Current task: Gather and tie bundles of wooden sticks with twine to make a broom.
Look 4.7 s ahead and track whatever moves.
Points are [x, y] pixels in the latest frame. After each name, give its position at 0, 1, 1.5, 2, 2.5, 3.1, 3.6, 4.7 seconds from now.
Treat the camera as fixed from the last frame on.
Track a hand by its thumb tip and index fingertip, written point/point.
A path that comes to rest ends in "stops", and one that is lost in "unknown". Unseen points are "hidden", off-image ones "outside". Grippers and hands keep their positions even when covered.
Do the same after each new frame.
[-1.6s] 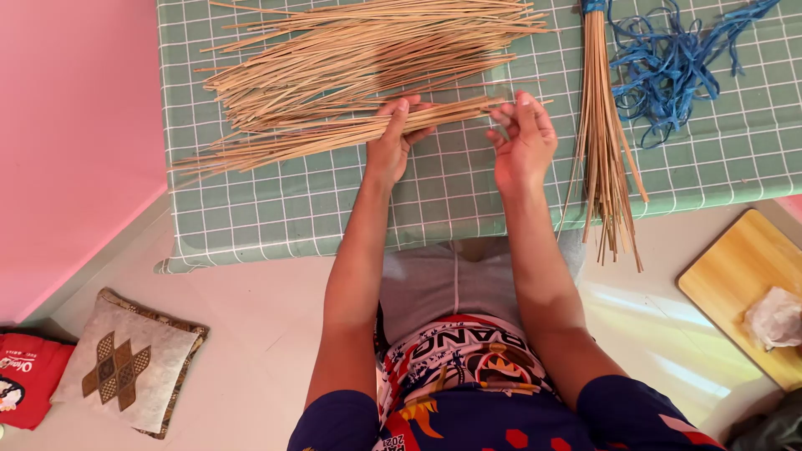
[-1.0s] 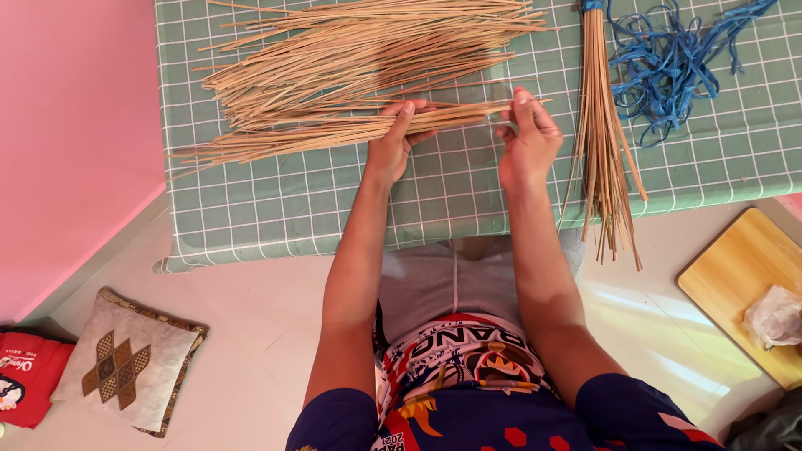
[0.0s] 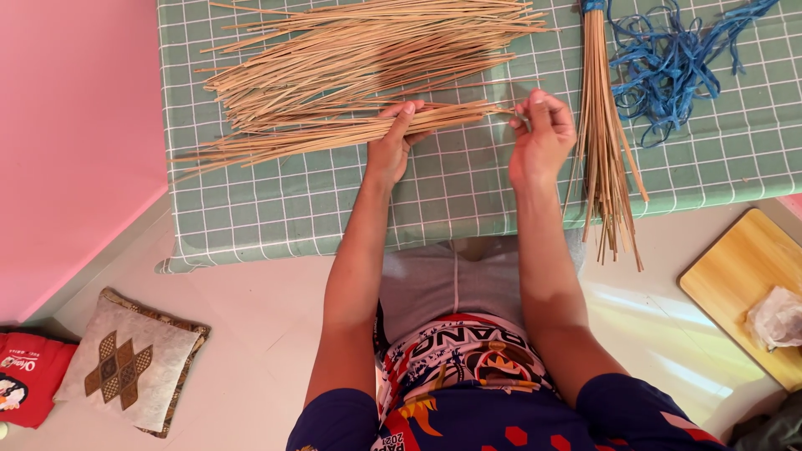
bundle of thin wooden sticks: [345, 133] [341, 132] [333, 131] [330, 126] [329, 133] stops
thin wooden stick: hidden hidden hidden [445, 104] [470, 86] [402, 105] hidden hidden
left hand: [410, 107]/[421, 105] [399, 102]/[425, 114] [396, 101]/[424, 118] [412, 109]/[435, 120] [406, 106]/[436, 113] [410, 105]/[430, 98] [394, 100]/[414, 99] [395, 102]/[410, 109]
right hand: [537, 96]/[538, 98] [474, 121]/[476, 90] [470, 124]/[473, 119] [514, 99]/[510, 101] [554, 90]/[545, 85] [490, 111]/[482, 110] [505, 104]/[560, 78] [481, 120]/[476, 119]

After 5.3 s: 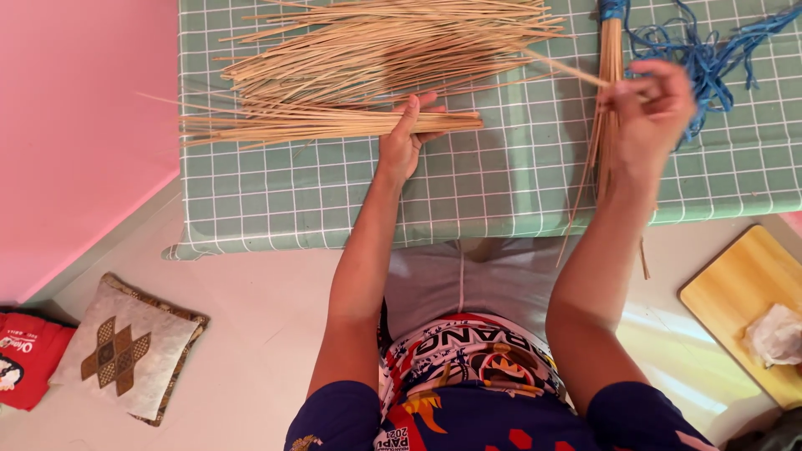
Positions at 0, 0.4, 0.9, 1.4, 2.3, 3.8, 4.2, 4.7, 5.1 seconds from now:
thin wooden stick: hidden hidden [421, 92] [420, 94] [402, 109] hidden hidden hidden hidden
thin wooden stick: hidden hidden hidden hidden hidden [400, 105] [426, 93] [369, 107] hidden
right hand: [616, 80]/[632, 65] [489, 106]/[495, 91] [488, 111]/[484, 89] [473, 89]/[473, 81] [459, 97]/[455, 91] [467, 108]/[465, 92] [502, 82]/[487, 86] [445, 104]/[436, 100] [483, 121]/[537, 84]

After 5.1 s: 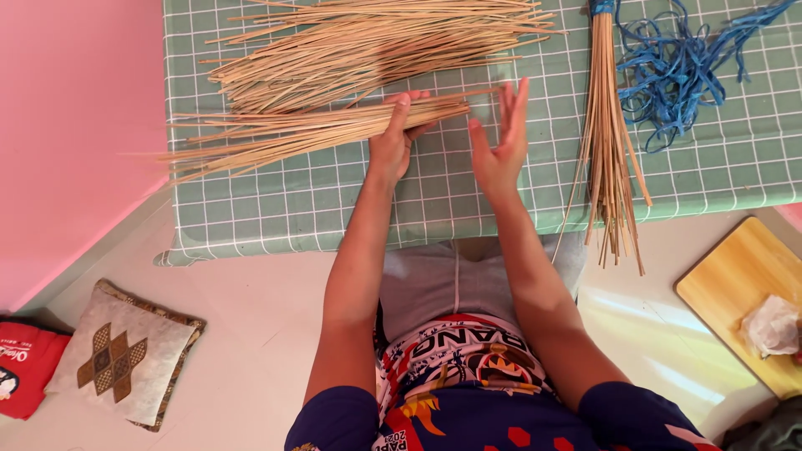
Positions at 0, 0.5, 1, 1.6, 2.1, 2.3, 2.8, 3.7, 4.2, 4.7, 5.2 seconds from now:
thin wooden stick: hidden hidden hidden hidden hidden hidden hidden [399, 78] [381, 86] [384, 99] hidden
right hand: [474, 119]/[528, 81] [468, 105]/[472, 76] [493, 94]/[480, 88] [467, 92]/[479, 63] [481, 126]/[542, 92] [479, 130]/[527, 89] [462, 139]/[482, 100] [461, 63]/[457, 61] [464, 80]/[457, 76] [512, 89]/[551, 57] [501, 123]/[541, 90]

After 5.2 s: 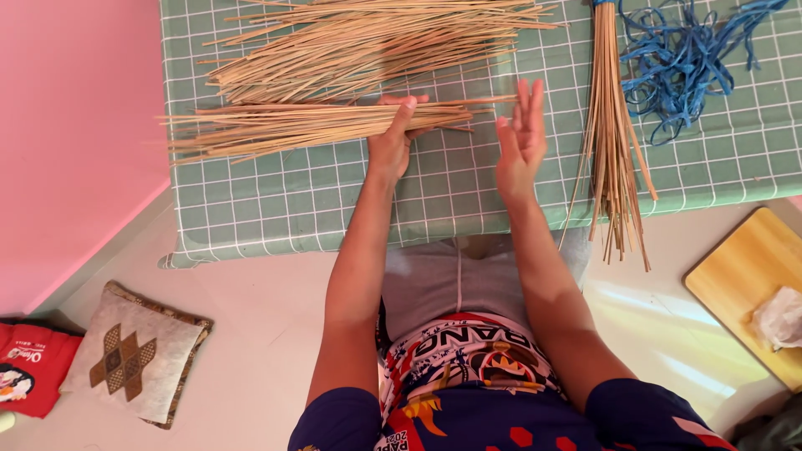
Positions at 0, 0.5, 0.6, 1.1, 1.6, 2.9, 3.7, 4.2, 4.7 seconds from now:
left hand: [412, 101]/[407, 105] [410, 100]/[412, 82] [408, 98]/[410, 82] [402, 98]/[406, 89] [407, 101]/[415, 93] [409, 100]/[412, 91] [426, 110]/[427, 109] [423, 105]/[419, 111] [376, 100]/[408, 128]
right hand: [500, 120]/[540, 85] [463, 137]/[473, 93] [487, 120]/[496, 87] [469, 123]/[467, 124] [564, 90]/[550, 87] [509, 102]/[519, 75] [443, 136]/[436, 95] [433, 116]/[445, 121] [434, 130]/[446, 127]

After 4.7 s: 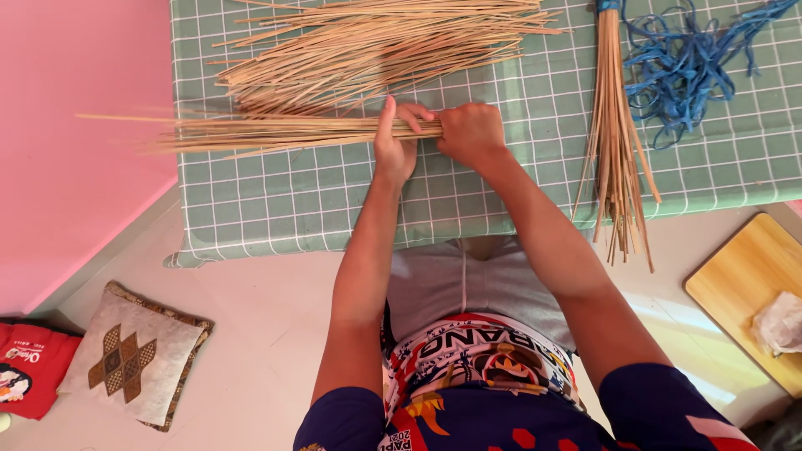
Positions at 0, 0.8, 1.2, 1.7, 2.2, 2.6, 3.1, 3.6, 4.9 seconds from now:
thin wooden stick: hidden hidden hidden hidden [443, 61] [396, 97] hidden hidden hidden
left hand: [385, 101]/[416, 130] [407, 107]/[430, 103] [412, 107]/[438, 109] [411, 107]/[436, 108] [415, 106]/[435, 91] [421, 102]/[429, 80] [410, 99]/[424, 100] [418, 101]/[434, 102] [420, 100]/[436, 106]
right hand: [440, 132]/[452, 130] [462, 121]/[424, 91] [476, 49]/[471, 11] [480, 45]/[467, 45] [518, 60]/[509, 55] [481, 98]/[467, 92] [488, 82]/[511, 45] [503, 120]/[555, 83] [448, 43]/[433, 29]

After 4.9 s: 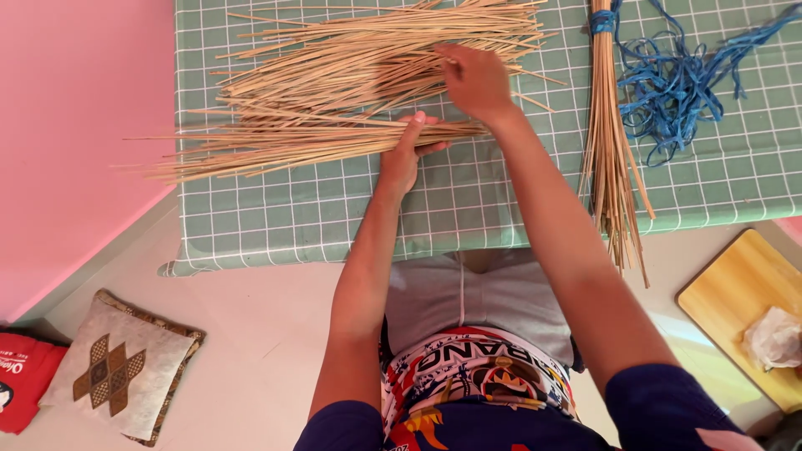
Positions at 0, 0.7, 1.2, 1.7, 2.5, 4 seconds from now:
left hand: [420, 116]/[435, 122] [418, 115]/[428, 103] [422, 116]/[426, 95] [413, 114]/[426, 111] [419, 117]/[432, 118] [418, 115]/[428, 103]
right hand: [448, 62]/[433, 48] [493, 84]/[467, 77] [455, 116]/[424, 107] [529, 116]/[582, 94] [504, 131]/[503, 99] [507, 129]/[526, 97]

